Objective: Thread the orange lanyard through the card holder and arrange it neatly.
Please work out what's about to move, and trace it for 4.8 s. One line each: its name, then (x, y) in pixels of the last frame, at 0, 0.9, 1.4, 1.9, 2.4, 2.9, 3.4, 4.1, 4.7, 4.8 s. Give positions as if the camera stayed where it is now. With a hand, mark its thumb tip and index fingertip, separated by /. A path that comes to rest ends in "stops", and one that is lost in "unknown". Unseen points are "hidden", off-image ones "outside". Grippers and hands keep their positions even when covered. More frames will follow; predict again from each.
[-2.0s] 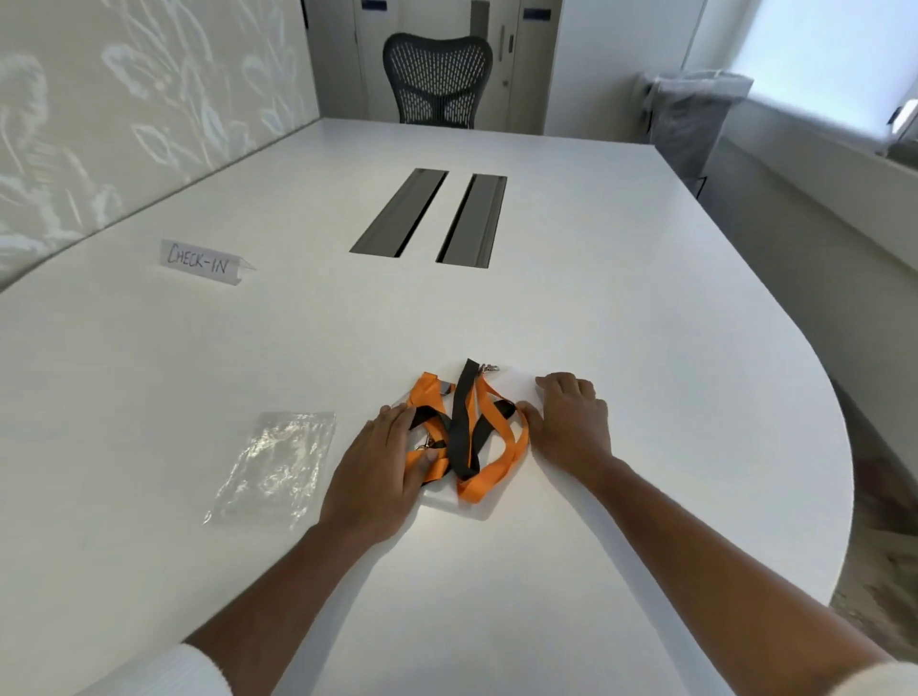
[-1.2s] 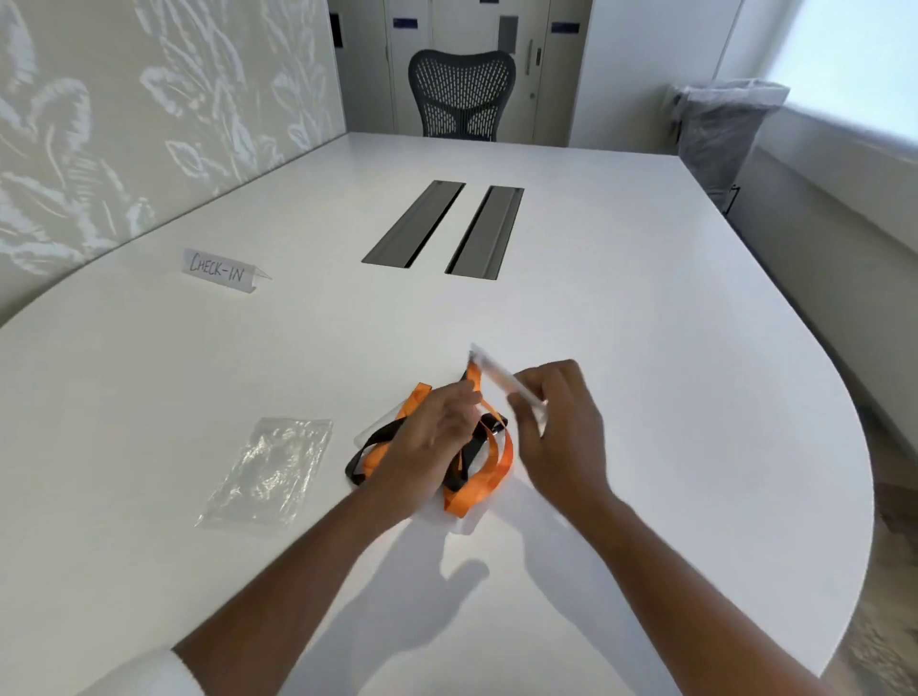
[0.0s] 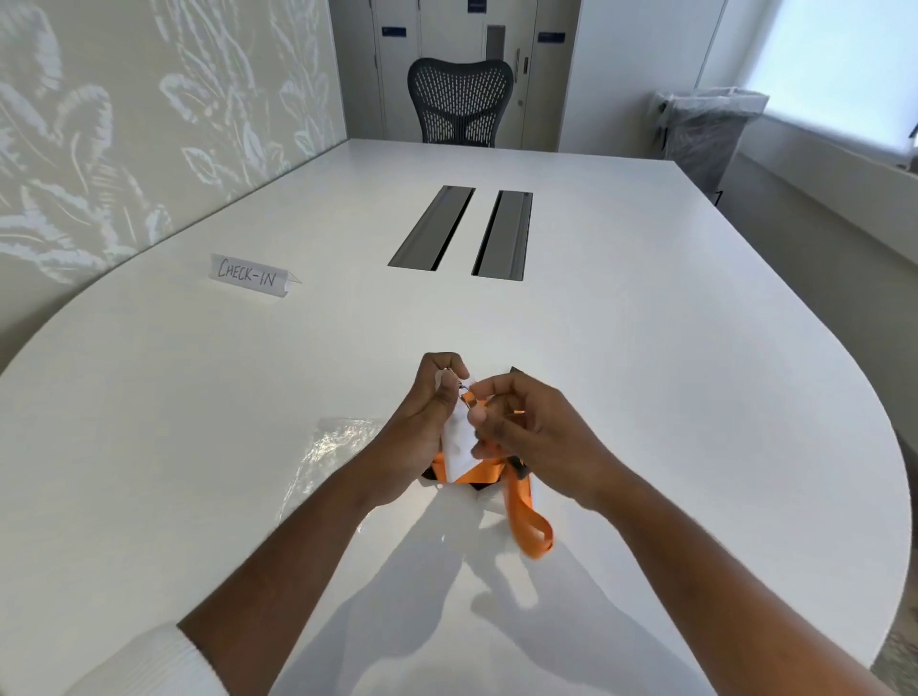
card holder with orange lanyard: (463, 431) (450, 390) (473, 408) (452, 376) (441, 377) (484, 422) (452, 378) (466, 401) (457, 390) (455, 387)
left hand: (455, 368)/(469, 382) (431, 361)/(406, 357) (451, 388)/(456, 373) (391, 327)/(478, 330) (368, 333)/(443, 323) (465, 404)/(488, 377) (388, 336)/(462, 335) (419, 389)/(446, 356) (415, 347)/(446, 324) (413, 345)/(442, 330)
right hand: (471, 409)/(473, 400) (468, 437)/(451, 473) (485, 420)/(476, 467) (483, 415)/(460, 448) (477, 439)/(456, 453) (503, 445)/(483, 469) (477, 419)/(460, 455) (502, 397)/(488, 436) (474, 430)/(456, 472) (470, 431)/(456, 481)

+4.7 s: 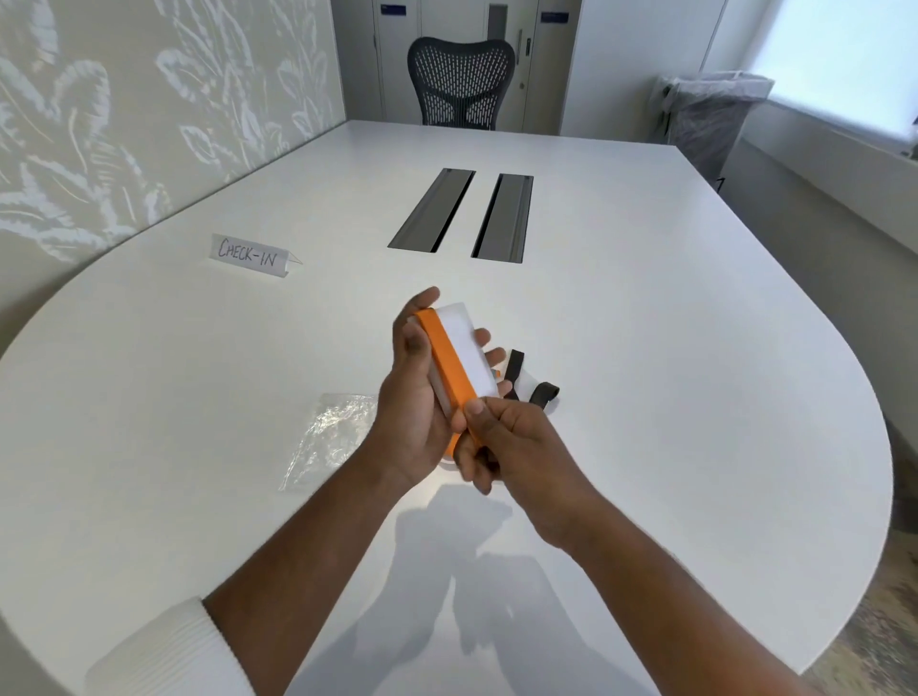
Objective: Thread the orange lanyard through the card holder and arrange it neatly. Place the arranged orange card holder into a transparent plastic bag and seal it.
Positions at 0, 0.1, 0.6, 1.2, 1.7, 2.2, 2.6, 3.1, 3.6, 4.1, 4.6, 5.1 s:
card holder with orange lanyard: (456, 362) (455, 359) (439, 373) (459, 428) (476, 528) (471, 536) stops
transparent plastic zip bag: (328, 439) (328, 439) (328, 439) (328, 439) (328, 439) (328, 439) (328, 439) (335, 446) (348, 425) (370, 421) (387, 375) (440, 393)
left hand: (415, 318)/(446, 296) (414, 316)/(442, 302) (446, 357)/(425, 321) (436, 415)/(421, 411) (447, 525)/(452, 497) (409, 510)/(416, 484) (322, 464)/(306, 419) (326, 472)/(308, 418) (321, 474)/(315, 413) (362, 433)/(351, 388) (342, 452)/(333, 416) (433, 389)/(436, 390)
right hand: (472, 398)/(455, 437) (469, 399)/(456, 445) (471, 417)/(492, 396) (512, 422)/(509, 410) (518, 509)/(517, 502) (504, 491)/(507, 493) (371, 411)/(369, 405) (357, 400)/(363, 395) (383, 390)/(389, 373) (380, 403)/(389, 405) (427, 360)/(420, 359) (451, 403)/(465, 390)

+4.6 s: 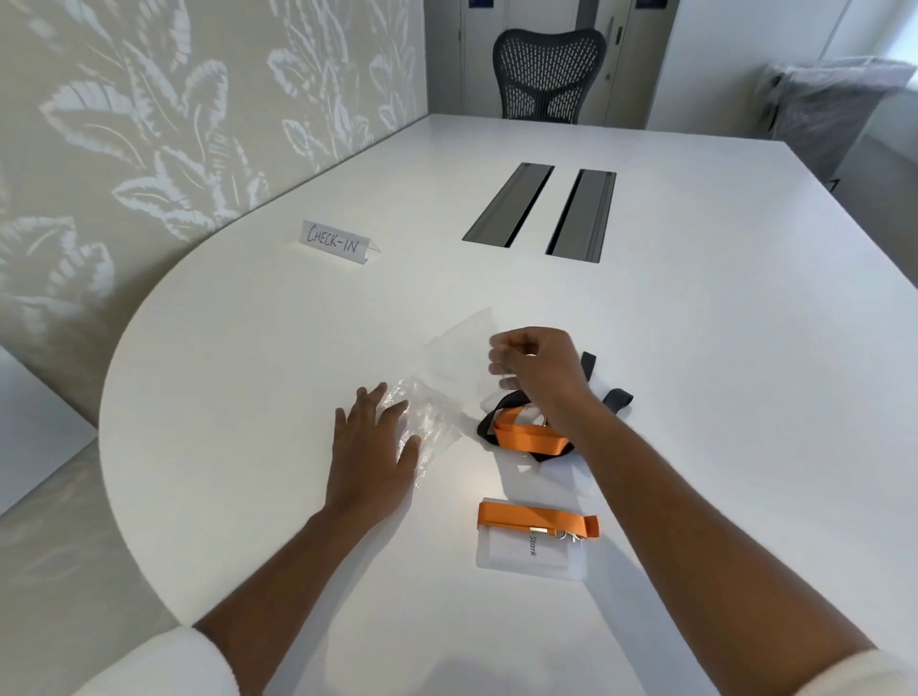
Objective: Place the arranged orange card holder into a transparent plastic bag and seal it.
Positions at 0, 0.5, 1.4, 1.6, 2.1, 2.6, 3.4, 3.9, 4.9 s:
transparent plastic zip bag: (462, 364) (513, 386) (541, 400) (543, 399) (539, 376) (530, 394) (547, 382) (538, 391) (441, 483)
left hand: (410, 435)/(404, 400) (507, 383)/(511, 385) (517, 406)/(520, 405) (501, 407)/(502, 402) (541, 412)/(540, 406) (467, 379)/(479, 386) (500, 393)/(503, 366) (492, 397)/(501, 347) (478, 521)/(482, 434)
right hand: (500, 354)/(494, 352) (524, 399)/(538, 388) (566, 402)/(563, 408) (581, 406)/(579, 407) (543, 419)/(550, 369) (560, 426)/(561, 372) (573, 416)/(579, 366) (569, 431)/(578, 359) (571, 460)/(574, 461)

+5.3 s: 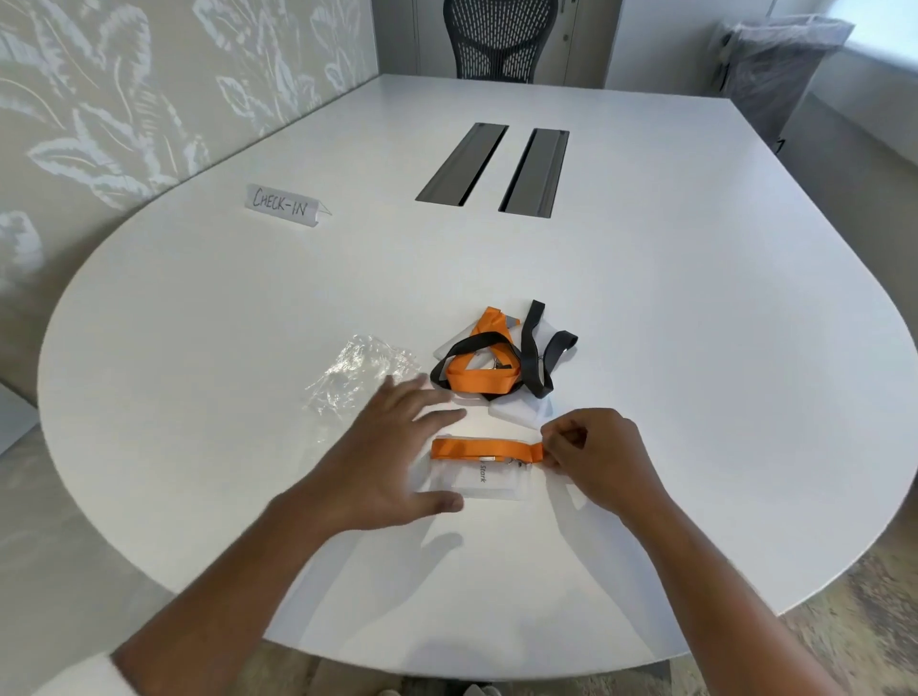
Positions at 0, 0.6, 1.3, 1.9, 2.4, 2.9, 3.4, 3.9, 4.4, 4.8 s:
card holder with orange lanyard: (483, 465) (497, 461) (499, 435) (466, 445) (424, 423) (415, 400) (402, 398) (394, 411) (378, 430) (385, 431)
transparent plastic zip bag: (419, 462) (465, 468) (464, 446) (379, 436) (394, 425) (418, 407) (410, 410) (405, 419) (395, 441) (397, 439)
left hand: (469, 498)/(467, 405) (506, 492)/(499, 429) (502, 465)/(503, 401) (402, 489)/(417, 374) (422, 472)/(438, 362) (403, 365)/(373, 286) (390, 394)/(406, 381) (397, 369)/(404, 340) (413, 391)/(415, 388) (412, 387)/(424, 390)
right hand: (556, 441)/(545, 449) (537, 436)/(540, 421) (524, 417)/(522, 409) (515, 429)/(525, 417) (453, 413)/(477, 402) (468, 399)/(493, 385) (461, 387)/(476, 373) (449, 387)/(444, 385) (432, 395)/(427, 390) (428, 395)/(453, 381)

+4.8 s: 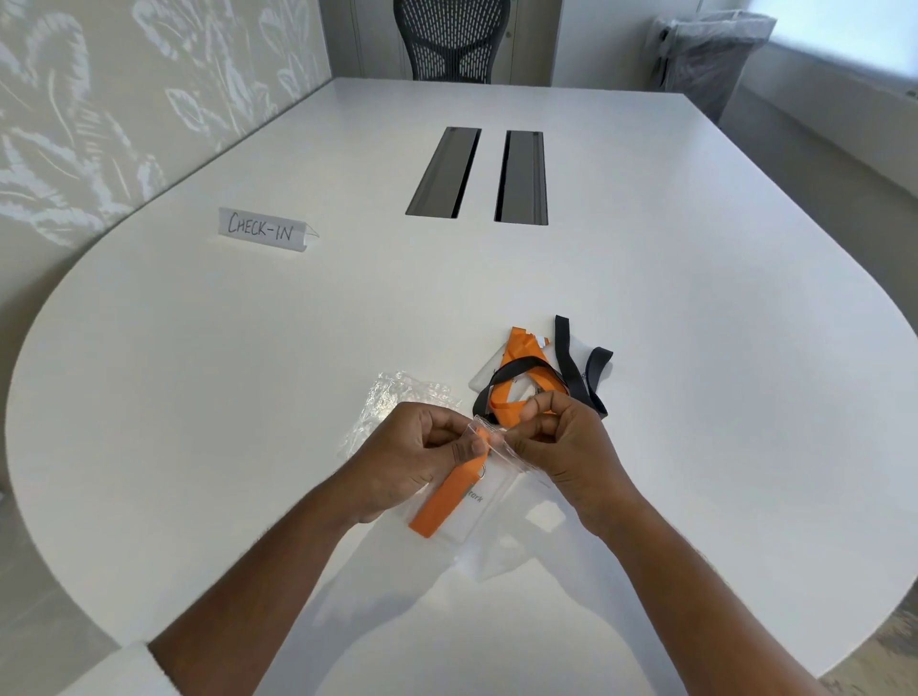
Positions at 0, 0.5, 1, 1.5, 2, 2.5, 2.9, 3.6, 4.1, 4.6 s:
card holder with orange lanyard: (459, 491) (450, 487) (462, 487) (477, 492) (485, 497) (497, 493) (488, 465) (310, 418) (269, 418) (273, 404)
transparent plastic zip bag: (470, 497) (468, 493) (475, 499) (491, 502) (499, 505) (512, 507) (501, 464) (331, 426) (288, 423) (284, 416)
left hand: (485, 439)/(490, 438) (458, 418)/(462, 426) (452, 420)/(458, 422) (474, 431)/(473, 428) (484, 442)/(477, 440) (498, 434)/(493, 430) (487, 429)/(473, 414) (305, 417)/(291, 396) (265, 414)/(247, 389) (286, 405)/(266, 366)
right hand: (495, 442)/(518, 423) (516, 438)/(511, 450) (512, 426)/(513, 440) (522, 430)/(520, 446) (522, 425)/(525, 443) (553, 423)/(541, 438) (518, 451)/(518, 461) (348, 418)/(369, 399) (312, 422)/(318, 408) (350, 405)/(355, 400)

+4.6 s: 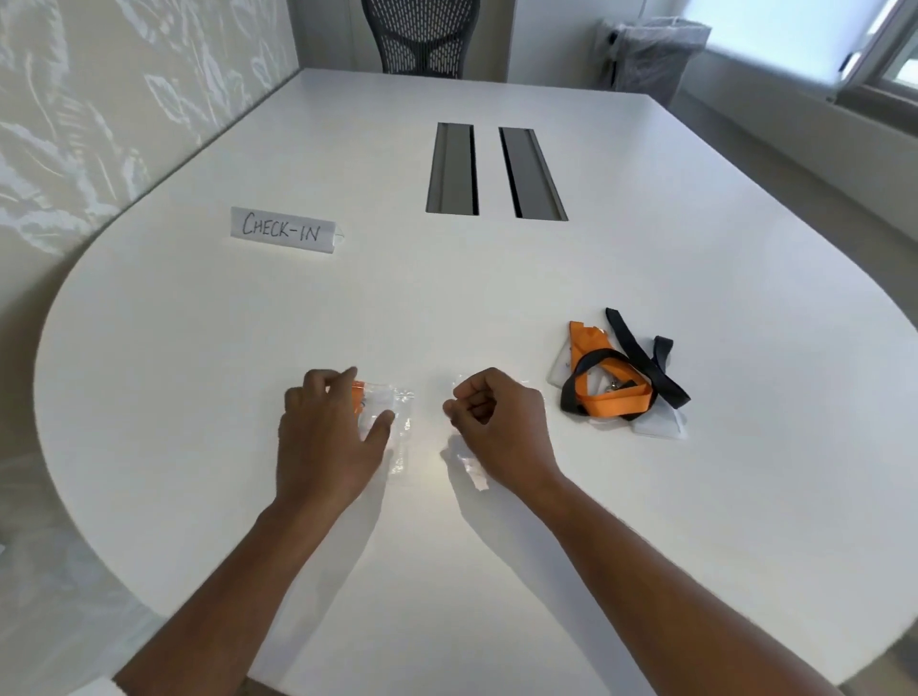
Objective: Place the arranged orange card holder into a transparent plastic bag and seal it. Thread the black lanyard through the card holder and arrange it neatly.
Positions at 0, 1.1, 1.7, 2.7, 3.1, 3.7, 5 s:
card holder with black lanyard: (645, 362) (652, 355) (707, 293) (687, 361) (705, 346) (643, 292) (729, 313)
left hand: (385, 413)/(354, 373) (649, 425)/(613, 392) (638, 427)/(616, 391) (665, 340)/(680, 310) (716, 327)/(733, 294) (567, 310)/(602, 269) (722, 265)/(713, 262)
right hand: (454, 407)/(461, 402) (645, 369)/(645, 332) (716, 285)/(729, 283) (712, 351)/(717, 312) (708, 319)/(710, 309) (829, 193)/(835, 192) (715, 293)/(698, 305)

